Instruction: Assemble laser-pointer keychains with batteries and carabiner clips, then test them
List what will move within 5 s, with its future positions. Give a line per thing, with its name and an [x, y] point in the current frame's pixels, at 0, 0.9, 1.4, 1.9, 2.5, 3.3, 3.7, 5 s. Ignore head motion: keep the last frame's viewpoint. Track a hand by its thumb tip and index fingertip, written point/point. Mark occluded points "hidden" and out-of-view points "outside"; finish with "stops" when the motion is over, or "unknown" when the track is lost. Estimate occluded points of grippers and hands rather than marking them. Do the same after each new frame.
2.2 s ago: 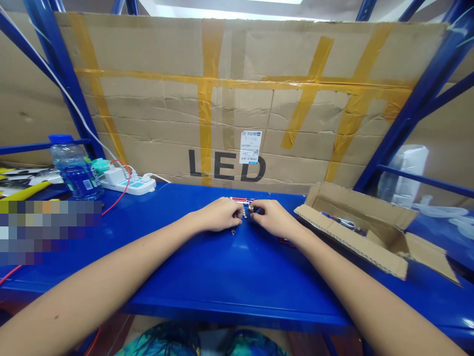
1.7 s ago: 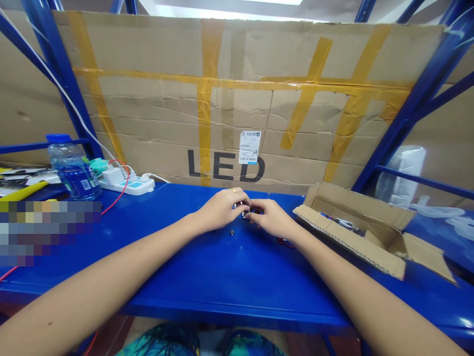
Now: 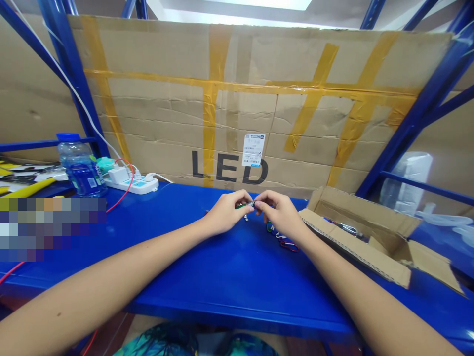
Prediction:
green laser pointer: [244, 205] [246, 204] [249, 207] [251, 210] [246, 209] [246, 207] [252, 208] [252, 210]
left hand: [252, 208]/[253, 207] [250, 205]/[254, 203] [251, 209]/[250, 213] [252, 213]/[253, 213] [252, 210]/[252, 212] [252, 207]/[255, 205] [250, 206]/[249, 217] [252, 214]/[252, 216]
right hand: [254, 203]/[255, 206] [253, 203]/[257, 207] [254, 209]/[258, 213] [255, 212]/[262, 216] [256, 206]/[259, 219] stops

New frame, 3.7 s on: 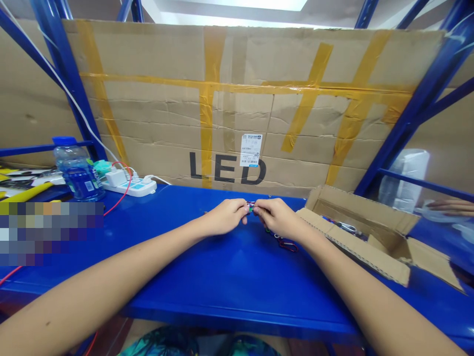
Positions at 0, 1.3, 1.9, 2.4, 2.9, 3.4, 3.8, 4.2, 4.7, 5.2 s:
green laser pointer: [250, 209] [250, 211] [251, 208] [253, 211] [248, 205] [240, 203] [241, 204] stops
green carabiner clip: [268, 229] [268, 229] [268, 229] [268, 229] [268, 229] [258, 233] [250, 236] [249, 237] [253, 206] [255, 207]
left hand: [248, 206]/[247, 218] [250, 214]/[250, 216] [250, 210]/[250, 213] [251, 216]/[253, 217] [248, 209]/[245, 209] [242, 206]/[240, 204] [243, 206]/[242, 205] [244, 207]/[243, 204] [247, 211]/[248, 208] [243, 210]/[247, 211]
right hand: [255, 208]/[261, 220] [253, 212]/[258, 221] [257, 208]/[264, 218] [255, 213]/[260, 221] [255, 205]/[262, 217] [261, 229]/[263, 230] [258, 241]/[257, 239] [259, 241]/[252, 236] [252, 207]/[251, 214] [252, 203]/[257, 209]

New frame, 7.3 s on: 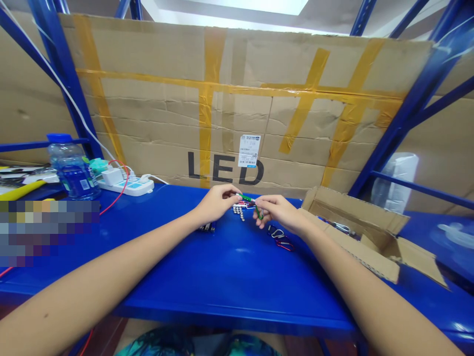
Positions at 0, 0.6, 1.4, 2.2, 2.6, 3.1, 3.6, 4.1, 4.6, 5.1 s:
left hand: [240, 197]/[242, 197] [221, 169]/[236, 186] stops

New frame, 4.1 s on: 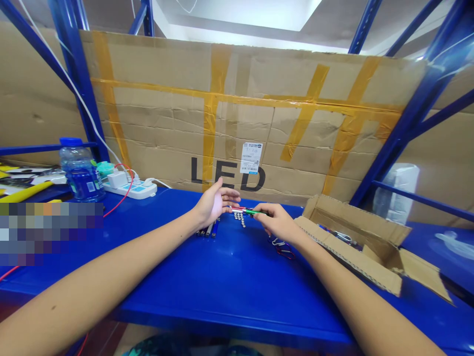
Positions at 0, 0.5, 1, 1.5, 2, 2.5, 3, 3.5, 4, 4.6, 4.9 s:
green laser pointer: [251, 213] [251, 213] [253, 210] [255, 209] [255, 208] [252, 208] [248, 211] [245, 207] [240, 200] [239, 205] [239, 206]
green carabiner clip: hidden hidden [267, 212] [271, 211] [271, 210] [269, 211] hidden hidden hidden hidden [248, 207]
left hand: [223, 176]/[239, 195] [224, 176]/[239, 195] [225, 177]/[240, 195] [225, 177]/[239, 195] [224, 176]/[240, 195] [230, 179]/[241, 197] [246, 212]/[248, 211] [239, 206]/[242, 206] [233, 198]/[235, 199] [233, 203]/[235, 203] [232, 203]/[235, 204]
right hand: [255, 214]/[252, 220] [253, 214]/[251, 220] [255, 212]/[254, 218] [258, 209]/[259, 217] [257, 208]/[258, 215] [254, 209]/[254, 216] [253, 214]/[252, 208] [256, 206]/[250, 208] [248, 198]/[245, 203] [251, 205]/[241, 205] [253, 205]/[243, 205]

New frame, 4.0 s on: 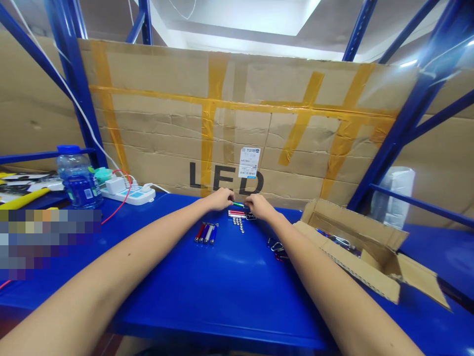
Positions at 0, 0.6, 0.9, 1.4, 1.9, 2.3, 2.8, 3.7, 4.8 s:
blue laser pointer: [214, 234] [214, 234] [214, 234] [214, 234] [219, 231] [239, 250] [247, 221] [256, 221] [252, 225]
left hand: [232, 203]/[234, 204] [231, 208]/[234, 208] [231, 208]/[234, 209] [219, 213]/[221, 215] [219, 221]/[222, 225] [227, 235]/[230, 236] [241, 221]/[245, 218] [238, 229]/[243, 234] [233, 235]/[235, 239]
right hand: [247, 203]/[244, 207] [250, 209]/[240, 209] [252, 210]/[242, 209] [229, 235]/[219, 234] [220, 243]/[219, 246] [242, 260]/[239, 254] [248, 227]/[245, 226] [254, 226]/[257, 230] [252, 232]/[251, 235]

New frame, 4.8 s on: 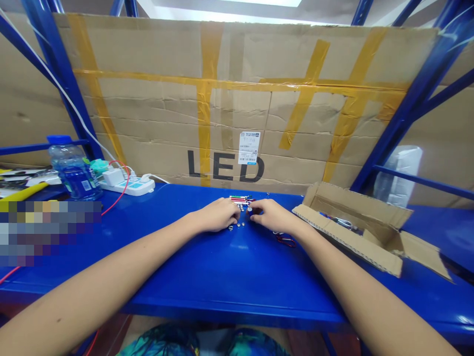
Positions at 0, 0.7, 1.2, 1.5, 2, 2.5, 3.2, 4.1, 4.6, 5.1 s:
left hand: [234, 220]/[237, 224] [245, 208]/[246, 208] [246, 212]/[250, 210] [244, 213]/[252, 207] [239, 213]/[244, 214] [244, 212]/[252, 209] [244, 218]/[252, 214] [240, 226]/[238, 227] [250, 211]/[247, 212] [245, 210]/[247, 207]
right hand: [253, 217]/[252, 219] [250, 217]/[246, 218] [250, 218]/[242, 218] [250, 217]/[241, 215] [253, 213]/[244, 212] [253, 213]/[241, 211] [255, 216]/[246, 218] [256, 216]/[247, 218] [251, 219]/[240, 218] [253, 215]/[245, 214]

